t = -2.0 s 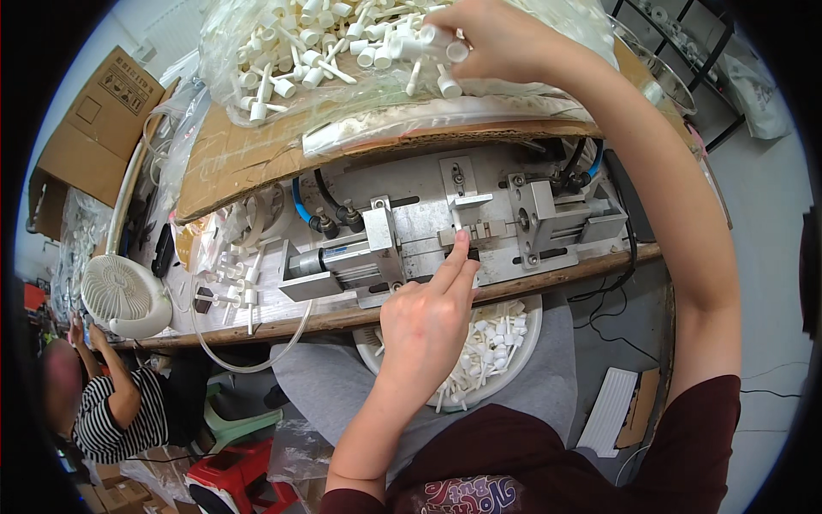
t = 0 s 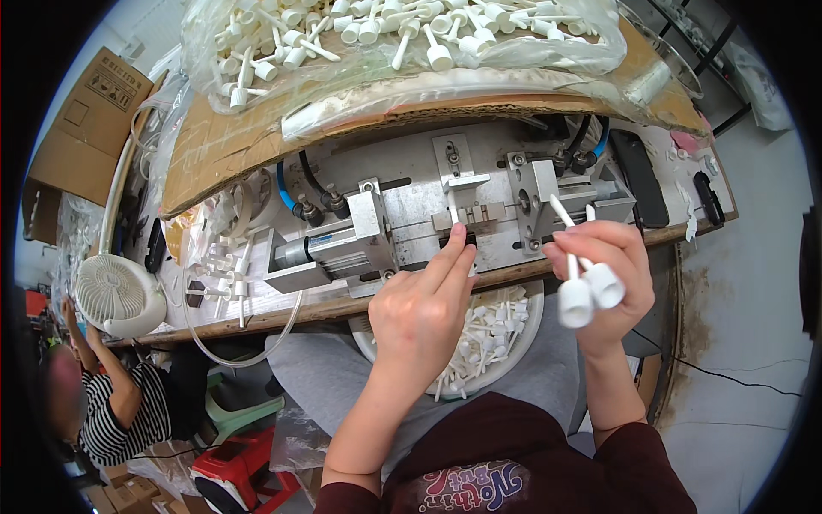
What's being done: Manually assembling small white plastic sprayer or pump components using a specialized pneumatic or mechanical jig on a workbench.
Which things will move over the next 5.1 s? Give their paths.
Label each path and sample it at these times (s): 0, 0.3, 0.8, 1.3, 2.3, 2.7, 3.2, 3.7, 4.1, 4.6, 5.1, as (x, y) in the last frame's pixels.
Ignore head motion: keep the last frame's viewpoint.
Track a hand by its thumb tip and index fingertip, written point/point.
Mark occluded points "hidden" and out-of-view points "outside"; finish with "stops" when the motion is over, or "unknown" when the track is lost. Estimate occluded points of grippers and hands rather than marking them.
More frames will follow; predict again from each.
bunch of white plastic nozzles: (582, 267) (551, 281) (571, 264) (563, 284) (565, 283) (551, 280) (549, 265) (569, 258) (518, 249) (457, 235) (458, 233)
white plastic long-stem nozzle: hidden hidden (464, 257) (457, 232) (456, 231) (458, 234) hidden hidden hidden hidden hidden
white plastic long-stem nozzle: hidden hidden hidden hidden hidden hidden (453, 254) (457, 229) (458, 233) hidden hidden
left hand: (466, 278)/(466, 252) (485, 313)/(482, 274) (459, 308)/(463, 277) (461, 280)/(467, 257) (464, 281)/(470, 254) (477, 298)/(479, 267) (464, 296)/(467, 264) (460, 281)/(465, 254) (466, 288)/(470, 262) (477, 377)/(483, 358) (505, 389)/(510, 337)
right hand: (546, 262)/(560, 235) (533, 282)/(541, 250) (543, 259)/(548, 233) (538, 273)/(547, 249) (544, 270)/(564, 251) (533, 284)/(542, 251) (536, 267)/(543, 228) (538, 301)/(567, 238) (511, 297)/(520, 267) (481, 284)/(481, 270) (472, 274)/(478, 251)

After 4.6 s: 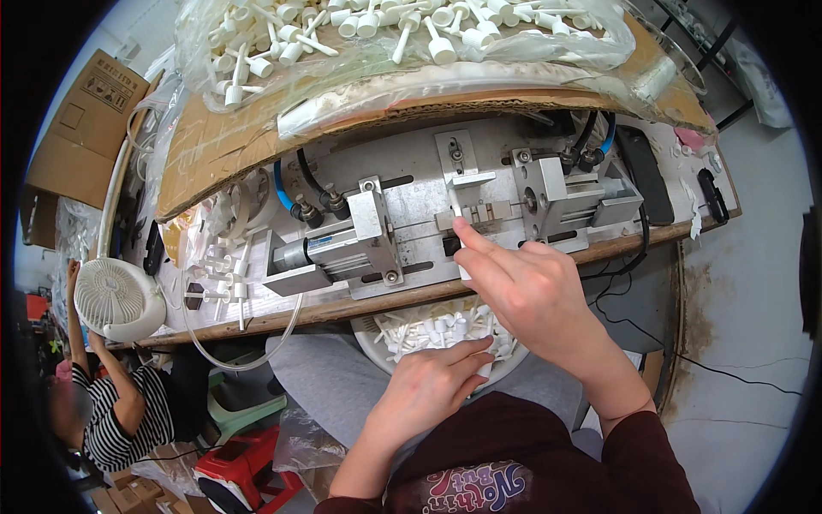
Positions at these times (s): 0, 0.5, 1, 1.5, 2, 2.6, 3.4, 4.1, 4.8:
bunch of white plastic nozzles: hidden hidden (456, 36) (441, 7) outside (515, 269) (599, 252) (552, 304) (568, 278)
left hand: (482, 378)/(487, 359) (510, 390)/(515, 337) (497, 405)/(506, 349) (499, 406)/(510, 356) (500, 382)/(507, 346) (451, 335)/(479, 309) (474, 287)/(473, 259) (527, 360)/(523, 316) (464, 277)/(466, 254)
right hand: (486, 285)/(486, 271) (476, 275)/(483, 251) (498, 35)/(434, 25) (460, 21)/(436, 3) outside (511, 271)/(488, 266) (575, 267)/(584, 244) (528, 328)/(532, 294) (538, 308)/(540, 278)

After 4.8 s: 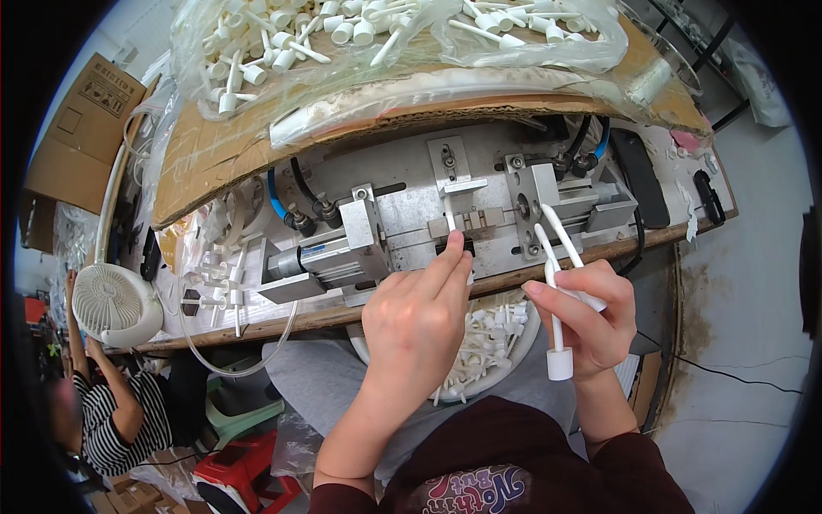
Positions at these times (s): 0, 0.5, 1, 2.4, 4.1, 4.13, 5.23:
bunch of white plastic nozzles: (561, 285) (543, 272) (573, 254) (572, 270) hidden hidden hidden
white plastic long-stem nozzle: (557, 328) (526, 330) (454, 236) hidden hidden hidden hidden
left hand: (457, 284)/(460, 261) (515, 372)/(522, 335) (462, 291)/(466, 264) (457, 289)/(463, 264) (376, 328)/(364, 316) (375, 324)/(363, 313) (403, 359)/(402, 341)
right hand: (532, 315)/(533, 286) (518, 315)/(512, 284) (540, 284)/(551, 269) (527, 311)/(558, 280) (447, 375)/(430, 372) (442, 370)/(429, 366) unknown

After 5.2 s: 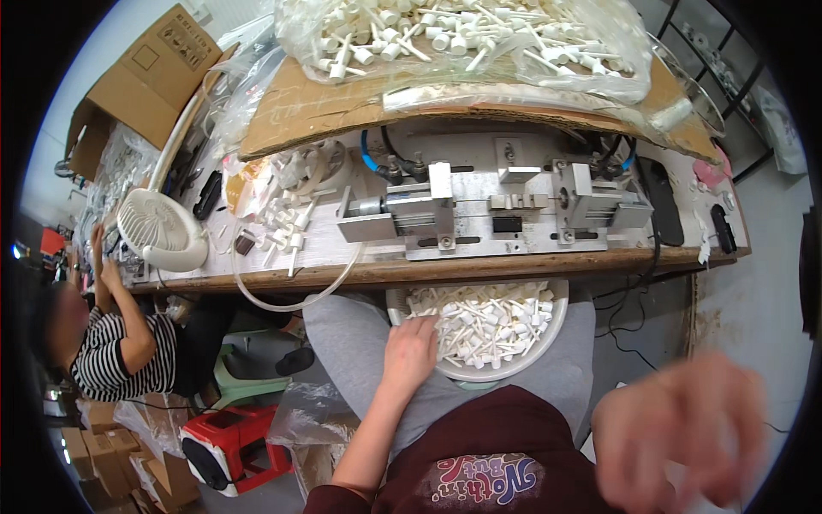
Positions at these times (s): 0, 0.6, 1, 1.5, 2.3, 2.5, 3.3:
left hand: (435, 335)/(437, 318) (468, 344)/(481, 317) (480, 424)/(498, 384) outside/(677, 492) (599, 458)/(633, 446) (564, 418)/(600, 386) unknown
right hand: (697, 513)/(688, 506) (532, 423)/(531, 439) (502, 363)/(497, 369) (494, 329)/(489, 333) (505, 319)/(498, 316) (523, 328)/(512, 320) unknown

